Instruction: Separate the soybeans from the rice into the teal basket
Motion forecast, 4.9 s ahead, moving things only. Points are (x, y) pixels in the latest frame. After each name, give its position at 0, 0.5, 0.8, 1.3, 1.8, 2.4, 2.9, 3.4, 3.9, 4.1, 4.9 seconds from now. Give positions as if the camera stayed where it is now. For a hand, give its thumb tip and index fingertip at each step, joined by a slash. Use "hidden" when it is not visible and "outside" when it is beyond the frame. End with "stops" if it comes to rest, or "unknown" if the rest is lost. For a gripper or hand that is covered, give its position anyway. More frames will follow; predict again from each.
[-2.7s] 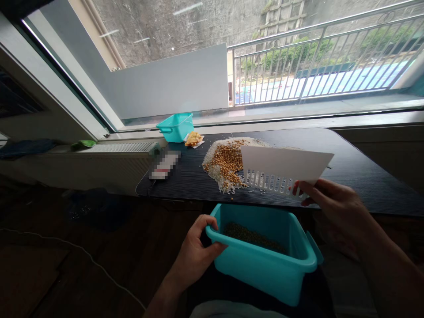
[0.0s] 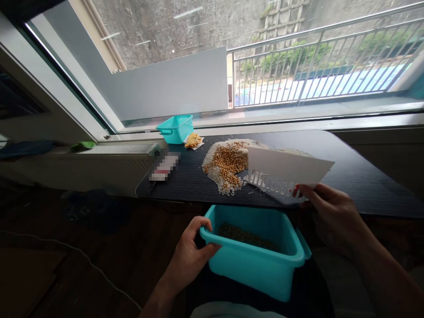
white slotted plastic scraper: (286, 174) (263, 162) (263, 171) (281, 173) (279, 173) (277, 173) (278, 182) (272, 178) (282, 170) (278, 169) (263, 163)
large teal plastic basket: (252, 250) (258, 254) (260, 253) (261, 253) (261, 254) (262, 254) (261, 253) stops
right hand: (295, 182)/(291, 190) (270, 168)/(271, 176) (278, 178)/(275, 186) (293, 182)/(291, 192) unknown

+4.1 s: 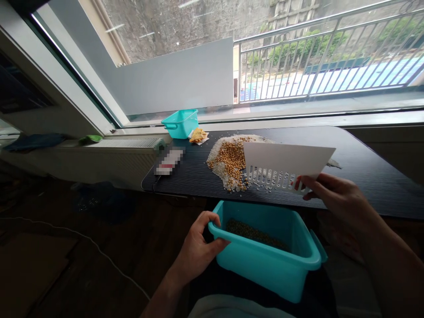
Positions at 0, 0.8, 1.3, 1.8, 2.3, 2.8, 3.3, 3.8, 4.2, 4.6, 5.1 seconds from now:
white slotted plastic scraper: (287, 166) (271, 160) (278, 167) (275, 172) (287, 182) (254, 170) (268, 178) (286, 167) (293, 169) (306, 172) (326, 166)
large teal plastic basket: (264, 249) (264, 249) (265, 249) (265, 250) (264, 249) (250, 243) (250, 242) (252, 243) (254, 245) (257, 246) (260, 248)
left hand: (231, 235)/(216, 230) (230, 234)/(216, 231) (230, 235)/(216, 231) (230, 235)/(215, 230) (228, 235)/(215, 229) (218, 233)/(205, 228) (217, 233)/(205, 229) (220, 231)/(209, 229) (223, 233)/(210, 229) (225, 233)/(211, 230) (229, 233)/(214, 231)
right hand: (300, 176)/(296, 184) (281, 167)/(279, 172) (295, 175)/(287, 179) (297, 180)/(288, 184) (308, 190)/(299, 194) (271, 177)/(267, 183) (282, 188)/(278, 195) (288, 182)/(288, 192) (292, 184)/(293, 193) (308, 188)/(307, 198) (327, 184)/(327, 194)

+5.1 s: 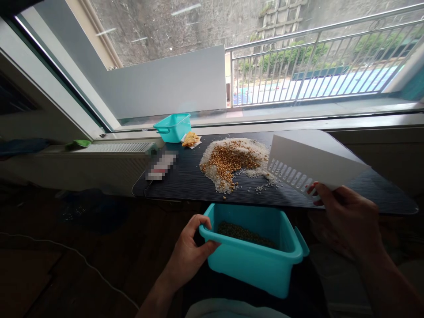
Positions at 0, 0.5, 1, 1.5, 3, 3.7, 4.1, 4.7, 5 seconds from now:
white slotted plastic scraper: (310, 167) (313, 171) (298, 169) (270, 173) (274, 168) (283, 181) (307, 168) (274, 172) (270, 174)
right hand: (311, 183)/(312, 193) (313, 187)/(314, 194) (302, 184)/(301, 191) (278, 185)/(278, 192) (280, 181)/(281, 188) (294, 195)/(292, 202) (305, 179)/(310, 191) (283, 181)/(280, 189) (282, 182)/(281, 191)

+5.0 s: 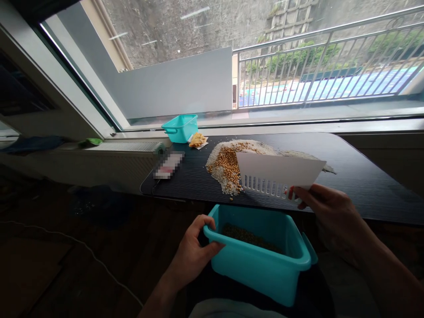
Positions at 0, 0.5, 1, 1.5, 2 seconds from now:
white slotted plastic scraper: (278, 177) (275, 181) (268, 181) (266, 188) (288, 188)
right hand: (291, 185)/(288, 194) (291, 188)/(285, 197) (284, 192)/(279, 200) (284, 197)/(281, 204) (304, 202)/(295, 207)

